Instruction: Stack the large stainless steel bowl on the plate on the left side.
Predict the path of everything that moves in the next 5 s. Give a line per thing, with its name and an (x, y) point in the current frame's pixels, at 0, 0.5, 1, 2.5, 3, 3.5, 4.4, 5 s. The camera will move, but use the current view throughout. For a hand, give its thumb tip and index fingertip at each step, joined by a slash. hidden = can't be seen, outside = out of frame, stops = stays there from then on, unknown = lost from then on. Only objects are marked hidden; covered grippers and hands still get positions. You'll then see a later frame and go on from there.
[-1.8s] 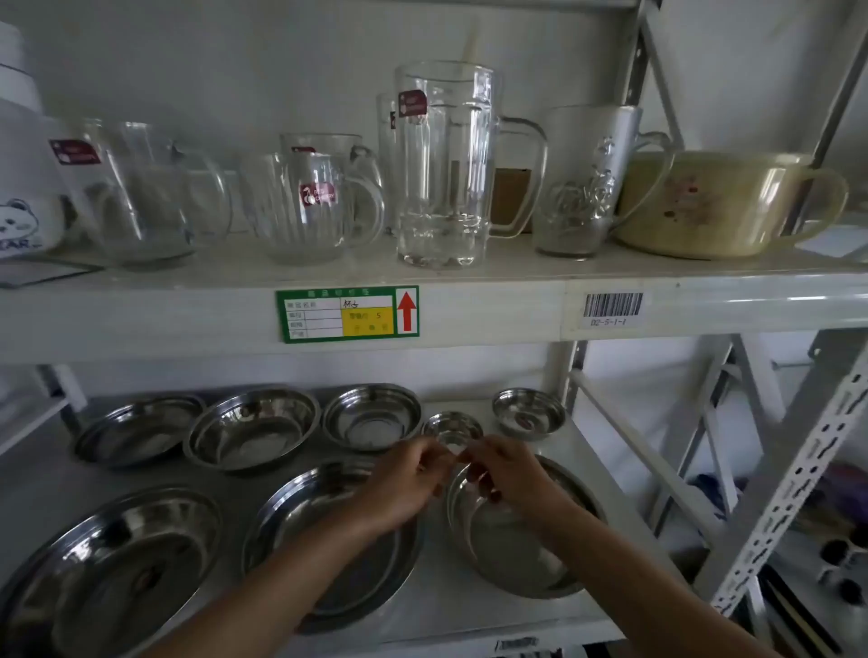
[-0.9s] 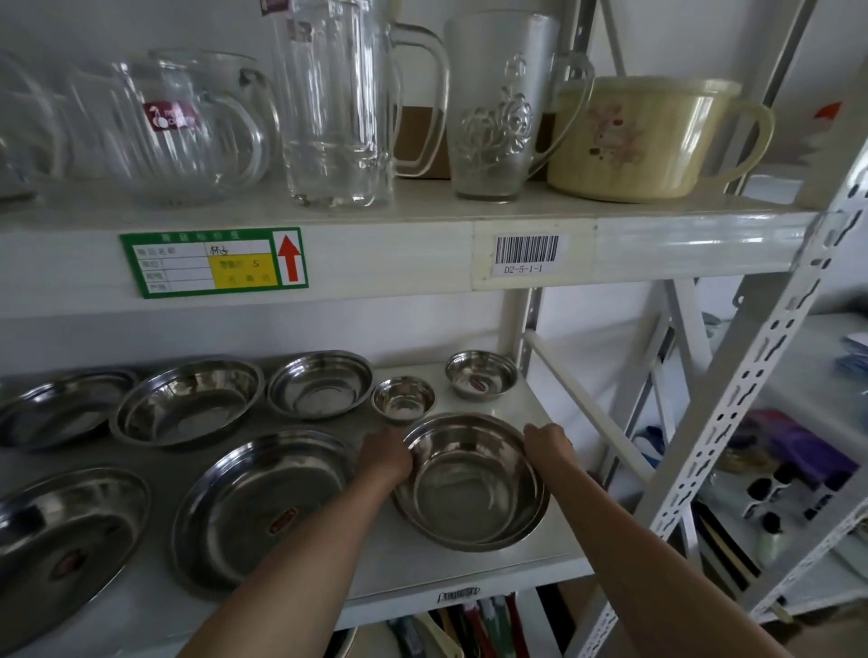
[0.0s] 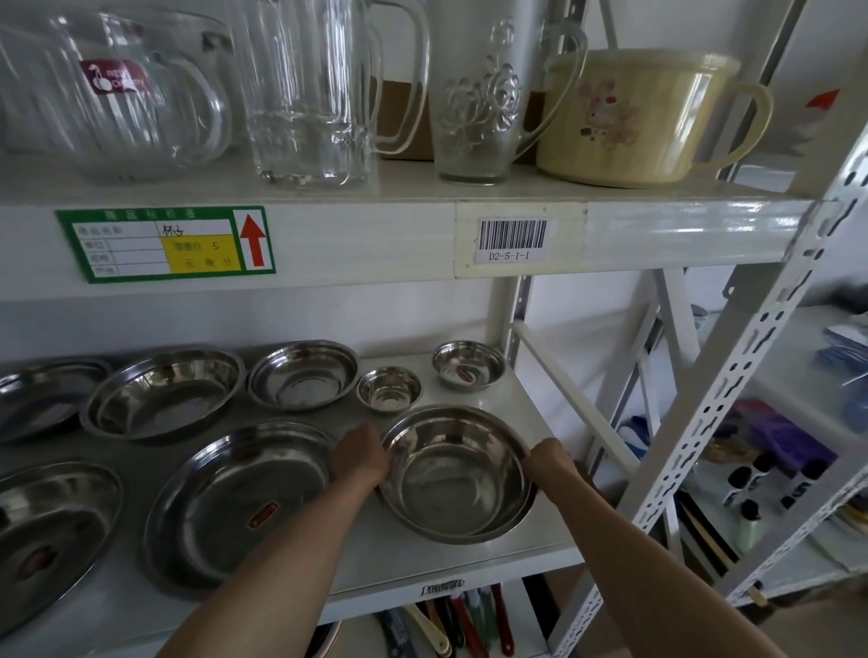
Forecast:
large stainless steel bowl: (454, 473) (443, 444) (391, 419) (92, 452) (16, 510) (24, 542) (36, 554) (41, 555)
left hand: (382, 444)/(369, 440) (357, 430)/(361, 449) (295, 405)/(302, 421) outside outside outside outside outside
right hand: (522, 462)/(530, 463) (513, 431)/(519, 434) (460, 382)/(465, 391) (190, 403)/(200, 404) (124, 446)/(130, 454) (124, 474)/(132, 476) (125, 479)/(136, 475) (108, 475)/(136, 473)

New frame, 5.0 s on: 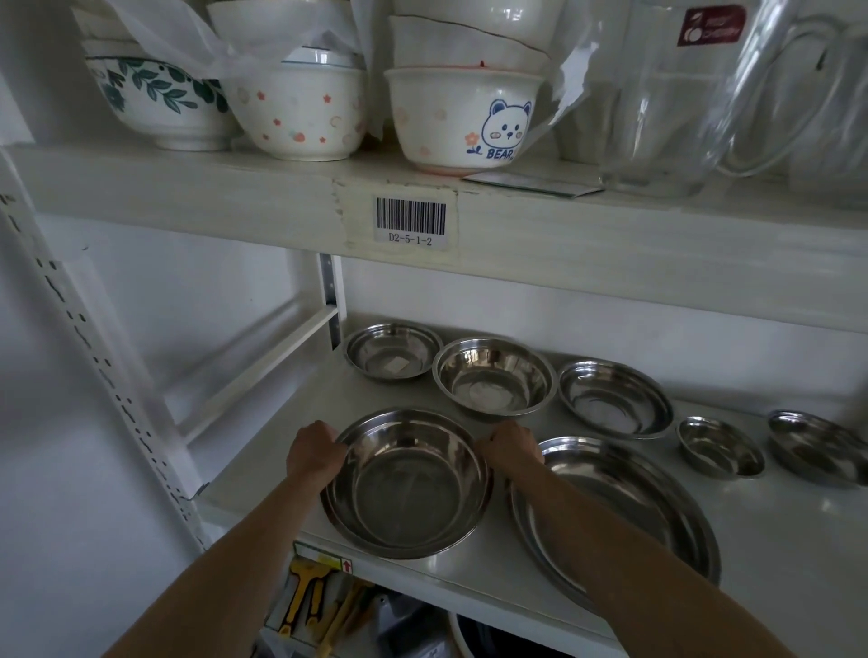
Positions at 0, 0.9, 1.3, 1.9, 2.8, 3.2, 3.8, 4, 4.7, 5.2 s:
medium stainless steel bowl: (494, 377) (494, 377) (492, 378) (491, 377) (469, 351) (434, 389) (402, 465) (404, 469) (408, 478) (404, 477)
left hand: (345, 437)/(335, 455) (433, 372)/(427, 378) unknown
right hand: (479, 441)/(488, 445) (548, 396)/(548, 395) (544, 395)/(545, 394) (543, 403)/(541, 399) (534, 368)/(532, 371) (510, 403)/(508, 404) (487, 470)/(484, 478) (485, 474)/(485, 485) (486, 464)/(492, 461) (489, 457)/(490, 454)

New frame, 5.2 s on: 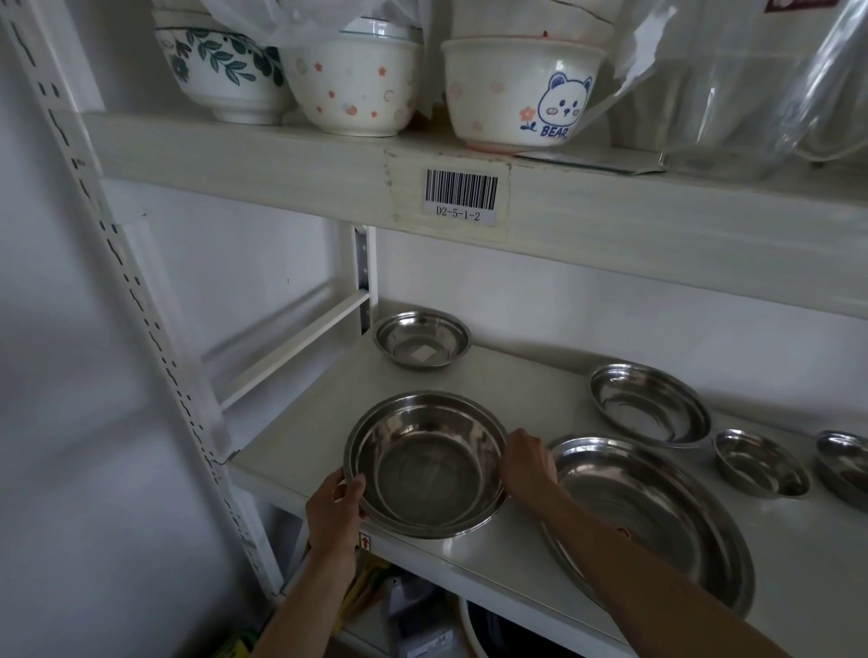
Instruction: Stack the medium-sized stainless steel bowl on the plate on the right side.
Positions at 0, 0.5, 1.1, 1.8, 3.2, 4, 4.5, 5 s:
medium stainless steel bowl: (427, 461) (435, 426) (512, 406) (684, 454) outside outside outside outside
large steel plate with orange sticker: (644, 529) (644, 529) (644, 529) (644, 529) (644, 529) (644, 529) (634, 531) (622, 525)
large steel plate with dark red sticker: (427, 535) (433, 502) hidden hidden hidden hidden hidden hidden
left hand: (364, 479)/(368, 472) (369, 433)/(377, 431) (442, 405)/(446, 392) (598, 434)/(601, 420) (838, 586)/(845, 578) (734, 647)/outside (613, 578)/(622, 619) (599, 577)/(594, 573)
right hand: (514, 450)/(514, 447) (522, 429)/(523, 429) (600, 417)/(594, 427) (775, 475)/(777, 481) outside outside outside outside

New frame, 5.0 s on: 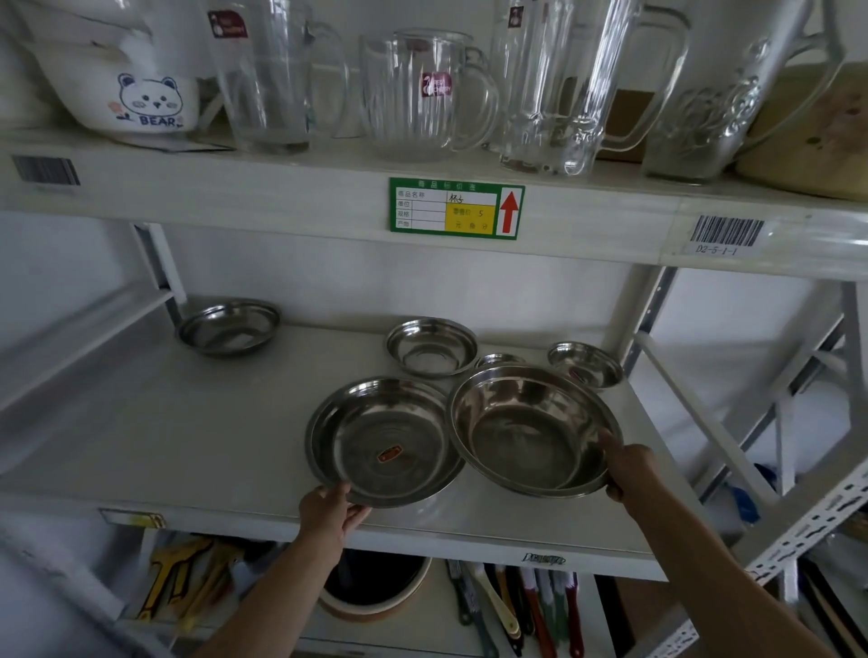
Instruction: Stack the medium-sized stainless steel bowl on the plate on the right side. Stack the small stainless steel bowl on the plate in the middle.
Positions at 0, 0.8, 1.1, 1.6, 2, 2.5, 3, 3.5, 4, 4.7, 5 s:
medium stainless steel bowl: (533, 429) (463, 415) (419, 409) (350, 407) (314, 418) (302, 435) (304, 438) (297, 438) stops
large steel plate with orange sticker: (387, 441) (301, 422) (246, 418) (162, 419) (119, 421) (122, 421) stops
left hand: (355, 482)/(356, 481) (262, 471)/(267, 470) (201, 474)/(208, 477) (110, 479)/(123, 481) (59, 475)/(65, 483) (52, 469)/(50, 470) (60, 466)/(59, 474) (34, 444)/(12, 471) (162, 377)/(173, 386) (186, 345)/(190, 348) (174, 334)/(177, 342)
right hand: (598, 434)/(598, 460) (523, 414)/(525, 438) (475, 399)/(478, 425) (406, 392)/(409, 417) (369, 400)/(376, 425) (352, 414)/(365, 441) (354, 421)/(362, 449) (364, 414)/(362, 444) (373, 374)/(371, 399) (280, 330)/(283, 341) (264, 332)/(272, 344)

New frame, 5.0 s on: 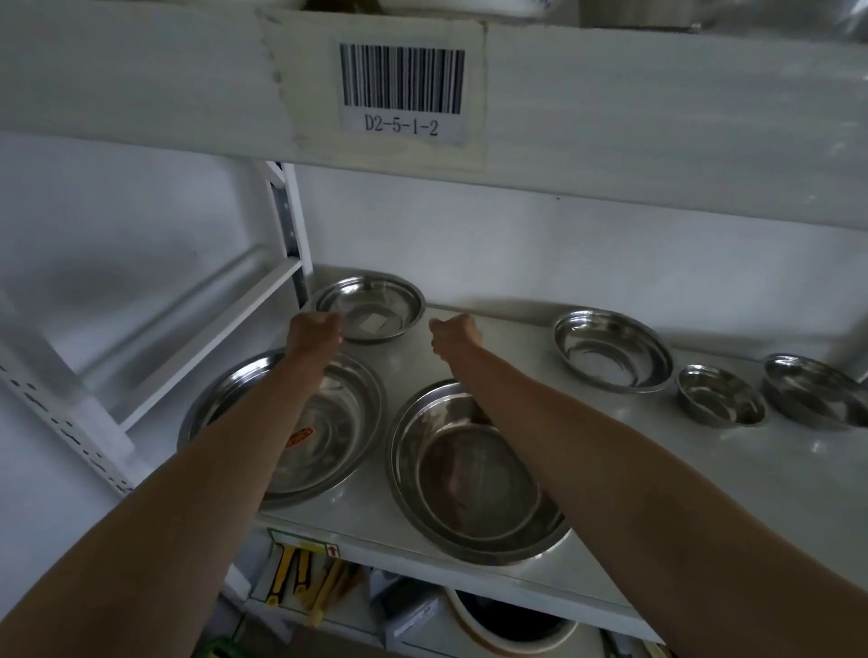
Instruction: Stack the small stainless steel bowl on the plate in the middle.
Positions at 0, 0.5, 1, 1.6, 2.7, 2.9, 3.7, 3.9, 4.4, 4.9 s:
small steel dish with white sticker: (368, 308) (372, 309) (372, 309) (374, 310) (410, 290) (432, 288) (576, 304) (603, 316) (612, 346) (606, 349)
left hand: (337, 322)/(343, 333) (336, 290)/(332, 310) (330, 290)/(321, 311) (338, 306)/(316, 310) (357, 292)/(353, 294) (380, 290)/(383, 292) (524, 307)/(518, 312) (553, 315)/(541, 319) (568, 335)/(541, 329) (571, 340)/(554, 341)
right hand: (428, 322)/(431, 336) (411, 313)/(416, 326) (413, 311)/(423, 321) (415, 312)/(421, 319) (461, 309)/(462, 305) (487, 309)/(486, 306) (652, 326)/(651, 328) (680, 340)/(679, 341) (690, 367)/(689, 370) (682, 369)/(679, 373)

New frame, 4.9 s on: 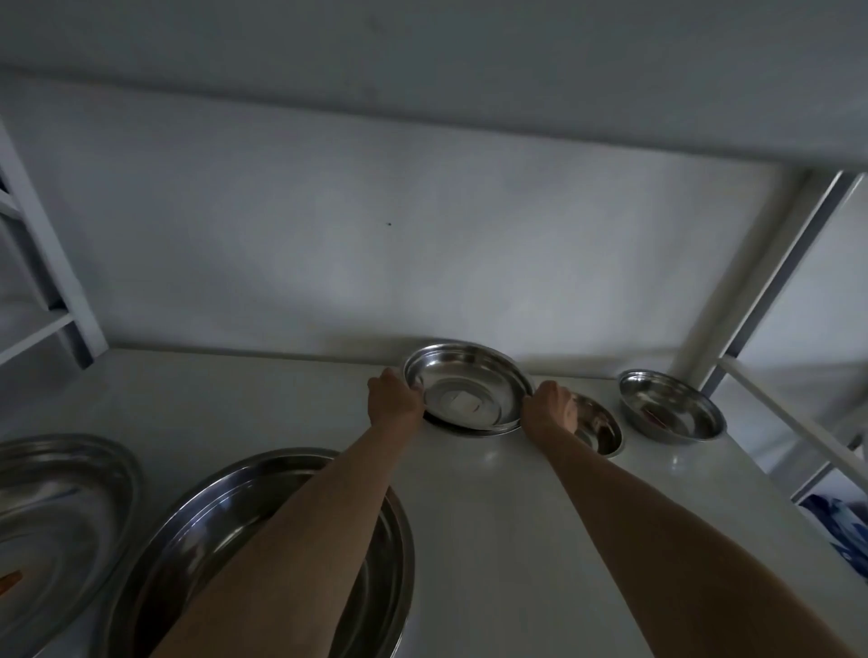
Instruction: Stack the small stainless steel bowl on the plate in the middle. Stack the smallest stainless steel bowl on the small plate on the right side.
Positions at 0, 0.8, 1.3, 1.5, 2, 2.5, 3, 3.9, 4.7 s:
small steel dish with white sticker: (467, 385) (467, 389) (476, 378) (485, 374) (522, 384) (559, 451) (575, 587) (558, 611) (573, 616)
left hand: (419, 381)/(405, 383) (418, 397)/(414, 395) (425, 385)/(418, 377) (432, 379)/(425, 372) (454, 386)/(444, 375) (480, 457)/(472, 452) (500, 627)/(503, 627) outside (666, 522)/(678, 545)
right hand: (538, 400)/(538, 404) (532, 390)/(543, 394) (537, 388)/(542, 403) (547, 386)/(547, 390) (602, 391)/(602, 392) (654, 450)/(646, 450) (677, 555)/(661, 557) (667, 576)/(645, 590) (733, 517)/(718, 529)

